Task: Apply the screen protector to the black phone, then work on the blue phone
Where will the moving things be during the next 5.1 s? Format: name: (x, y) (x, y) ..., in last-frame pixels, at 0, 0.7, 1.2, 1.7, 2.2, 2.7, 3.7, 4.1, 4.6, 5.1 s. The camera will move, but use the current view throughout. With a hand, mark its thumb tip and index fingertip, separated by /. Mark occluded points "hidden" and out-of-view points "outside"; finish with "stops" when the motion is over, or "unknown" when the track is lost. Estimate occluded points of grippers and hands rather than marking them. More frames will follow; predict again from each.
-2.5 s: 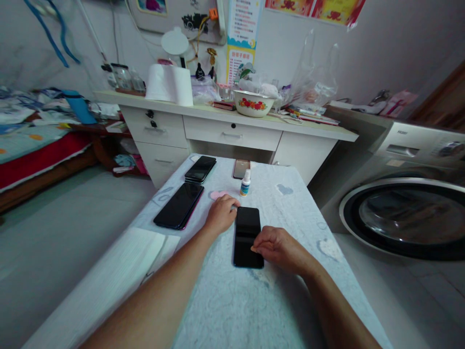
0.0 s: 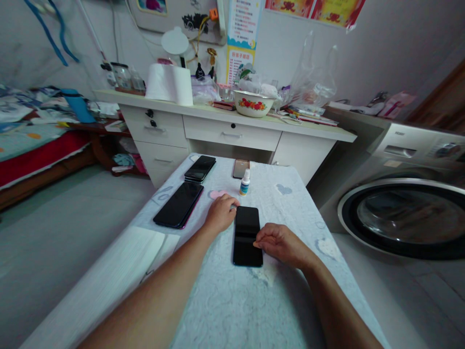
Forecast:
right hand: (256, 245)/(258, 245) (257, 230)/(256, 231) (259, 237)/(258, 238) (257, 249)/(259, 246) (255, 246)/(258, 243) (255, 235)/(256, 236) (256, 242)/(257, 241) (256, 251)/(259, 248) (258, 257)/(261, 255) (256, 250)/(259, 247)

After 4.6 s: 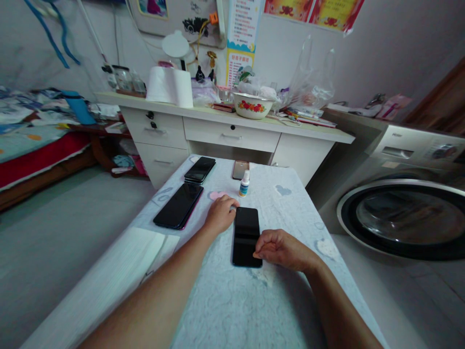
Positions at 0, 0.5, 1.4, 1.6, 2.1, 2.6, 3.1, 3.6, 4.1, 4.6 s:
right hand: (257, 258)/(261, 255) (255, 250)/(258, 248) (253, 235)/(252, 236) (251, 241)/(252, 242) (252, 257)/(256, 255) (257, 259)/(259, 257) (255, 262)/(258, 260) (254, 249)/(256, 247) (257, 239)/(256, 239) (256, 252)/(258, 250)

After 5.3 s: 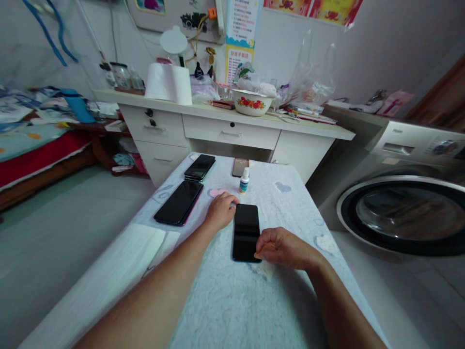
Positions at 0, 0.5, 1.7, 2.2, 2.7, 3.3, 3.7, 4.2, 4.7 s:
right hand: (258, 259)/(260, 258) (251, 256)/(252, 258) (262, 257)/(260, 262) (248, 258)/(248, 265) (254, 263)/(251, 269) (254, 257)/(251, 261) (255, 253)/(254, 260) (247, 253)/(243, 259) (243, 252)/(239, 258)

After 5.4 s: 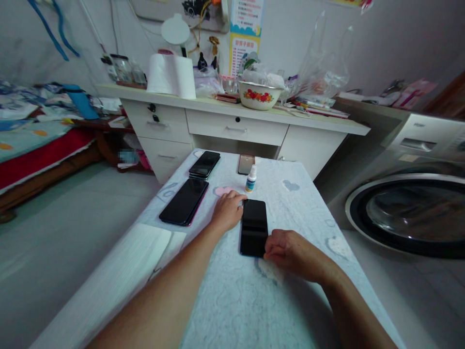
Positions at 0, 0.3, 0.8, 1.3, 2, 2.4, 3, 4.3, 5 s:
right hand: (271, 256)/(270, 260) (268, 240)/(267, 242) (265, 250)/(264, 254) (264, 244)/(263, 248) (263, 221)/(261, 224) (260, 230)/(258, 235) (255, 242)/(256, 248) (268, 237)/(267, 239) (262, 240)/(263, 242)

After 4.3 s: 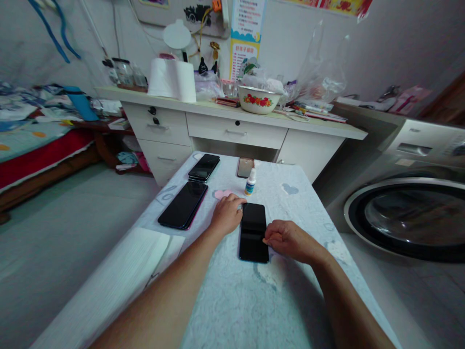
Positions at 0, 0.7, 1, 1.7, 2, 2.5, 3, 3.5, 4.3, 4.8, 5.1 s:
right hand: (267, 241)/(266, 243) (261, 245)/(262, 247) (260, 225)/(259, 228) (259, 222)/(257, 225) (254, 237)/(252, 241) (251, 257)/(249, 262) (256, 225)/(256, 229) (259, 212)/(257, 215) (251, 238)/(248, 246) (248, 246)/(246, 253) (248, 224)/(247, 228)

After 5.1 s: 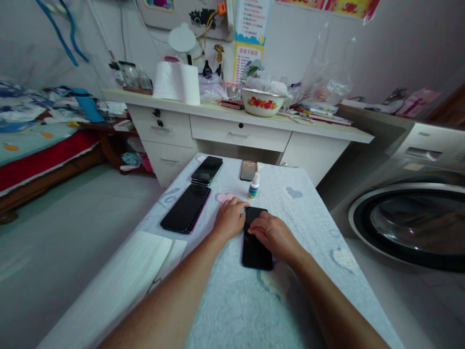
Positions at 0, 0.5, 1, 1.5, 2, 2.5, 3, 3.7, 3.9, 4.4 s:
right hand: (252, 230)/(250, 233) (253, 217)/(250, 219) (249, 238)/(245, 242) (249, 265)/(244, 273) (246, 236)/(242, 239) (248, 222)/(245, 224) (248, 214)/(245, 216) (254, 205)/(252, 206) (252, 205)/(251, 207) (259, 206)/(256, 208)

